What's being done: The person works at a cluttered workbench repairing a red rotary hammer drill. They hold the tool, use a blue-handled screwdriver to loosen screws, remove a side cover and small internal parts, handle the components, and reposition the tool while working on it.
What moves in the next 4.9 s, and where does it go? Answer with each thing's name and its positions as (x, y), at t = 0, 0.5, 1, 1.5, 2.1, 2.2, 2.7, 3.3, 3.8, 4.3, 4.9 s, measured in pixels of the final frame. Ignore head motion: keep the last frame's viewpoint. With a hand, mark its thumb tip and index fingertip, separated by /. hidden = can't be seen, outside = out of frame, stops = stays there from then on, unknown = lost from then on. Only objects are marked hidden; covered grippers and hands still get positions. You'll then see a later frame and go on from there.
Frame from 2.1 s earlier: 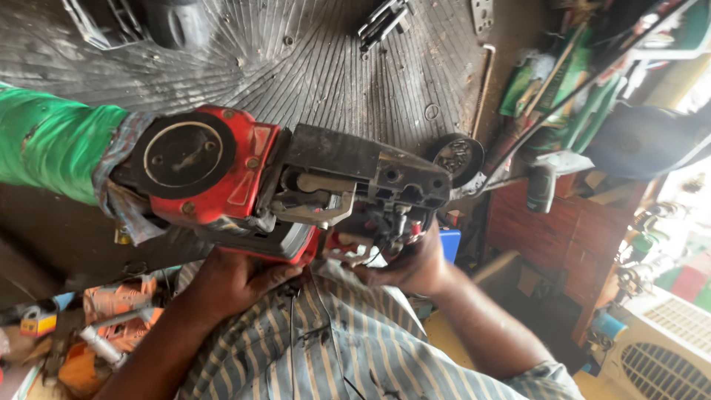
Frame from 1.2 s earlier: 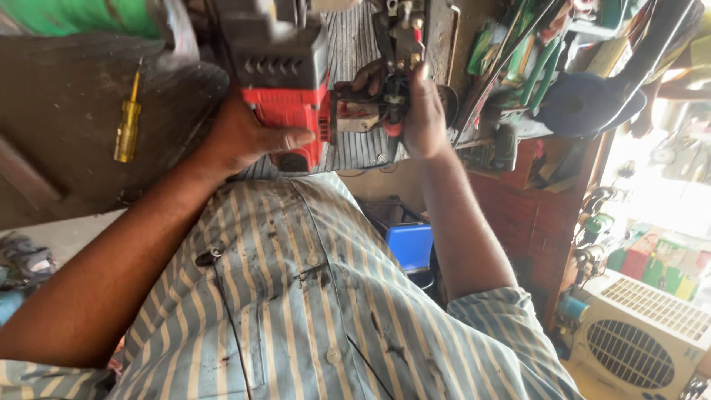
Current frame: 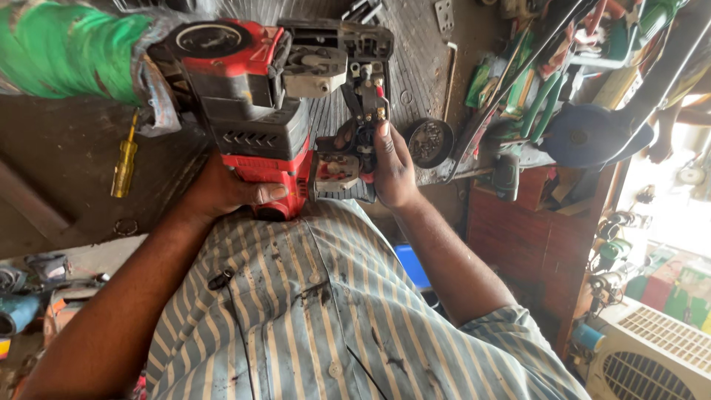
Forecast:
red rotary hammer drill: (256, 120) (261, 118) (260, 117) (257, 114) (245, 116) (247, 113) (241, 97) (234, 115) (293, 100) (289, 123) (295, 132)
left hand: (282, 193)/(282, 147) (284, 195)/(285, 151) (283, 191)/(282, 144) (283, 189)/(283, 140) (269, 185)/(272, 142) (268, 184)/(271, 136) (243, 181)/(234, 125) (272, 98)/(296, 43) (266, 122)/(267, 22) (272, 187)/(301, 108) (256, 194)/(274, 129)
right hand: (386, 125)/(349, 137) (382, 123)/(356, 130) (357, 149)/(347, 140) (370, 136)/(348, 140) (349, 156)/(347, 138) (335, 174)/(341, 134) (315, 182)/(336, 116) (305, 201)/(325, 139) (341, 164)/(376, 101) (339, 146)/(384, 95) (405, 205)/(345, 177)

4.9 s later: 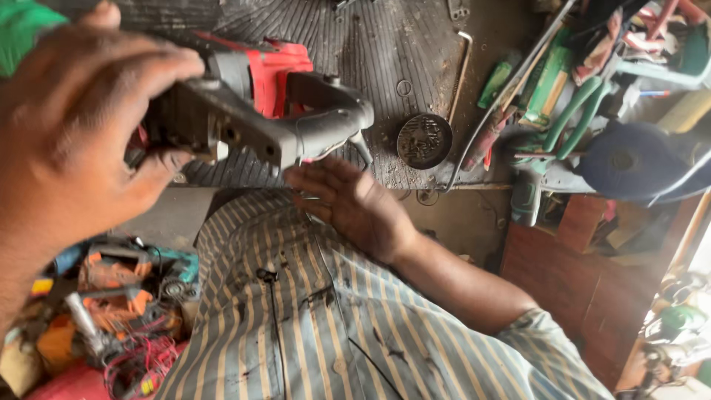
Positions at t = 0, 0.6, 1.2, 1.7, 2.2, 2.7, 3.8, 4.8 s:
red rotary hammer drill: (228, 89) (242, 128) (245, 125) (238, 115) (237, 114) (236, 117) (212, 102) (212, 108)
left hand: (187, 152)/(186, 74) (251, 206)/(251, 204) (261, 191)/(264, 185) (258, 177)/(259, 178) (260, 178)/(260, 178) (266, 183)/(281, 174) (427, 144)/(417, 146) (422, 137)/(425, 139)
right hand: (366, 197)/(319, 163) (359, 123)/(340, 117) (359, 127)/(346, 116) (364, 139)/(347, 120) (356, 93)/(336, 88) (344, 100)/(330, 94) (313, 77)/(308, 101) (319, 76)/(306, 99)

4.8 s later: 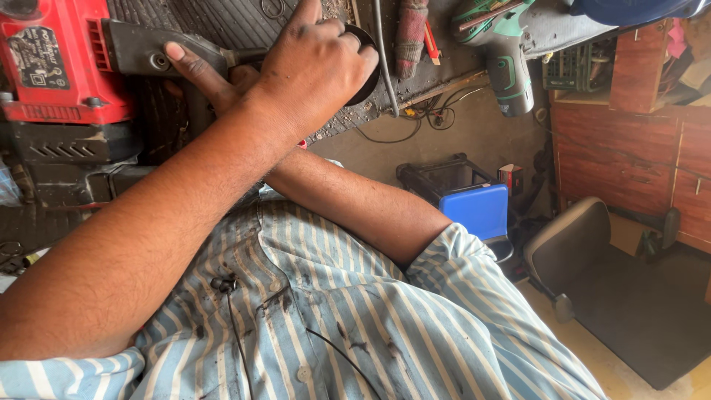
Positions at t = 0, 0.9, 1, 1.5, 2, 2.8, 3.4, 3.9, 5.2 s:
red rotary hammer drill: (72, 133) (91, 134) (93, 137) (103, 140) (102, 136) (110, 138) (132, 126) (119, 111) (123, 122)
left hand: (343, 59)/(349, 60) (362, 70)/(359, 67) (331, 79)/(330, 67) (150, 75)/(146, 68) (156, 77)/(151, 72) (175, 79)/(131, 45) (195, 66)/(188, 54) (190, 72)/(178, 50) (202, 65)/(168, 41)
right hand: (172, 40)/(192, 74) (210, 54)/(226, 81) (214, 54)/(219, 74) (201, 54)/(197, 64) (202, 56)/(202, 69) (208, 56)/(205, 66) (237, 41)/(225, 38) (243, 44)/(228, 43) (228, 37)/(217, 34)

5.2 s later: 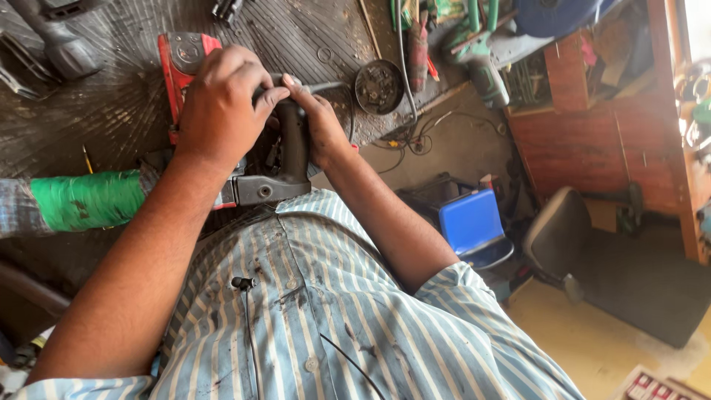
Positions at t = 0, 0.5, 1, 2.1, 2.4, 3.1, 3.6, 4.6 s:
red rotary hammer drill: (211, 156) (206, 160) (212, 157) (226, 159) (220, 158) (216, 160) (221, 157) (253, 142)
left hand: (287, 97)/(266, 82) (279, 98)/(273, 87) (285, 102)/(277, 89) (289, 98)/(283, 87) (286, 99)/(276, 89) (283, 96)/(273, 89) (285, 99)/(276, 89) (152, 231)/(118, 238)
right hand: (292, 80)/(276, 82) (295, 86)/(279, 92) (302, 85)/(284, 93) (313, 83)/(293, 83) (309, 82)/(288, 86) (305, 84)/(285, 91) (308, 82)/(289, 81) (316, 72)/(297, 81)

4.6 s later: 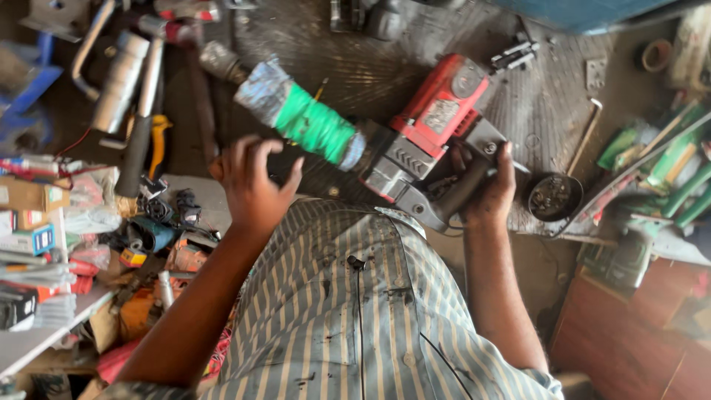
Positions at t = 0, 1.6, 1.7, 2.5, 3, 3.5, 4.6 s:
red rotary hammer drill: (411, 153) (386, 147) (384, 148) (389, 144) (382, 143) stops
blue-handled screwdriver: hidden hidden hidden (514, 138) (533, 148) (539, 140) (498, 146)
right hand: (511, 147)/(482, 137) (487, 147)/(465, 139) (484, 146)/(460, 139) (475, 141)/(451, 139) (472, 140)/(448, 138) (466, 141)/(447, 138) (476, 144)/(454, 140)

